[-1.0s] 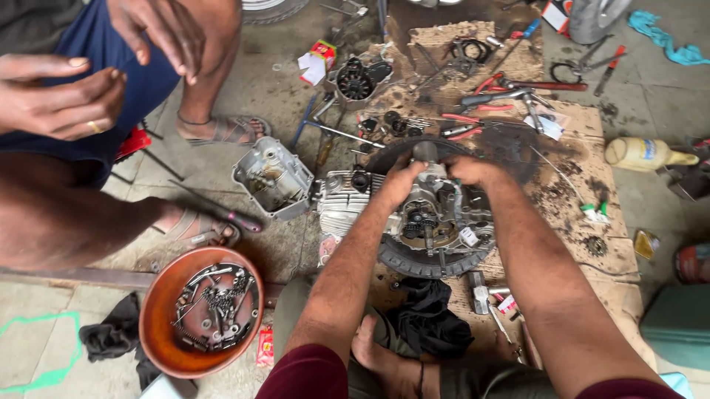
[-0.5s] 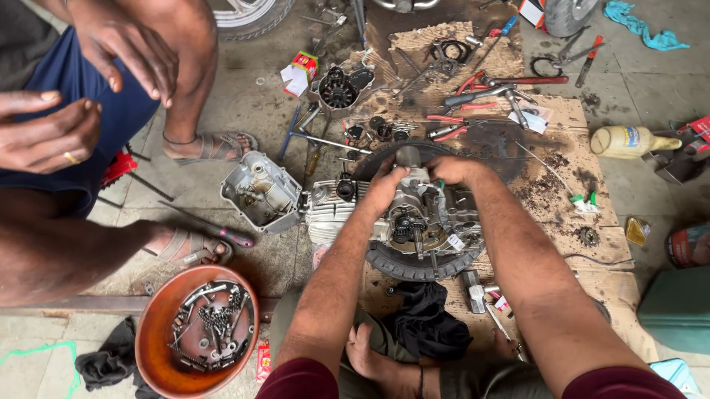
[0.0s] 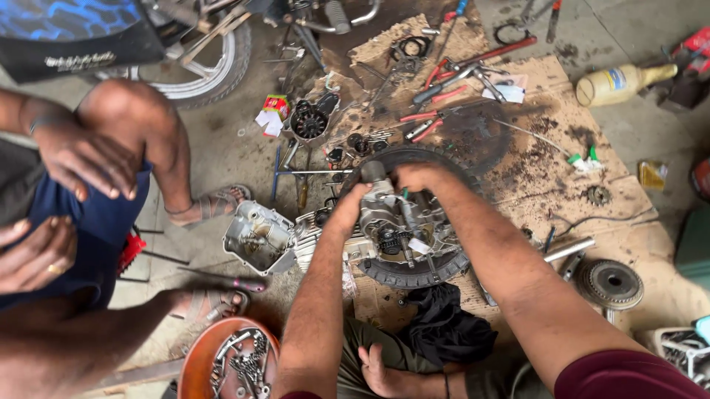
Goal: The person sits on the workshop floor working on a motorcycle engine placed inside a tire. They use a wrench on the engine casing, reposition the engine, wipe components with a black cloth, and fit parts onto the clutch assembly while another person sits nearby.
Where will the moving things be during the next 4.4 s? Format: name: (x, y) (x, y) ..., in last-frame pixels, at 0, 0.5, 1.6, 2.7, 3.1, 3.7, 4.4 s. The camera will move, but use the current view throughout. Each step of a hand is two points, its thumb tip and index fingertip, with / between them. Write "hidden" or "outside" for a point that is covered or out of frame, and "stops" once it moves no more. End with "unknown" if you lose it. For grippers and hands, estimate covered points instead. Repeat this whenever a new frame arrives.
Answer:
grey metal motorcycle engine: (383, 225) (379, 221) (377, 217) (383, 215) (382, 214) (380, 217) (378, 209)
left hand: (368, 185)/(372, 186) (353, 183)/(362, 191) (348, 180)/(356, 185) (353, 180)/(361, 186) (353, 180)/(360, 183) (350, 181)/(358, 184) (345, 180)/(353, 185)
right hand: (399, 193)/(395, 189) (388, 191)/(381, 188) (390, 185)/(384, 179) (388, 166)/(388, 166) (388, 169)/(389, 170) (394, 179)/(385, 171) (387, 181)/(383, 171)

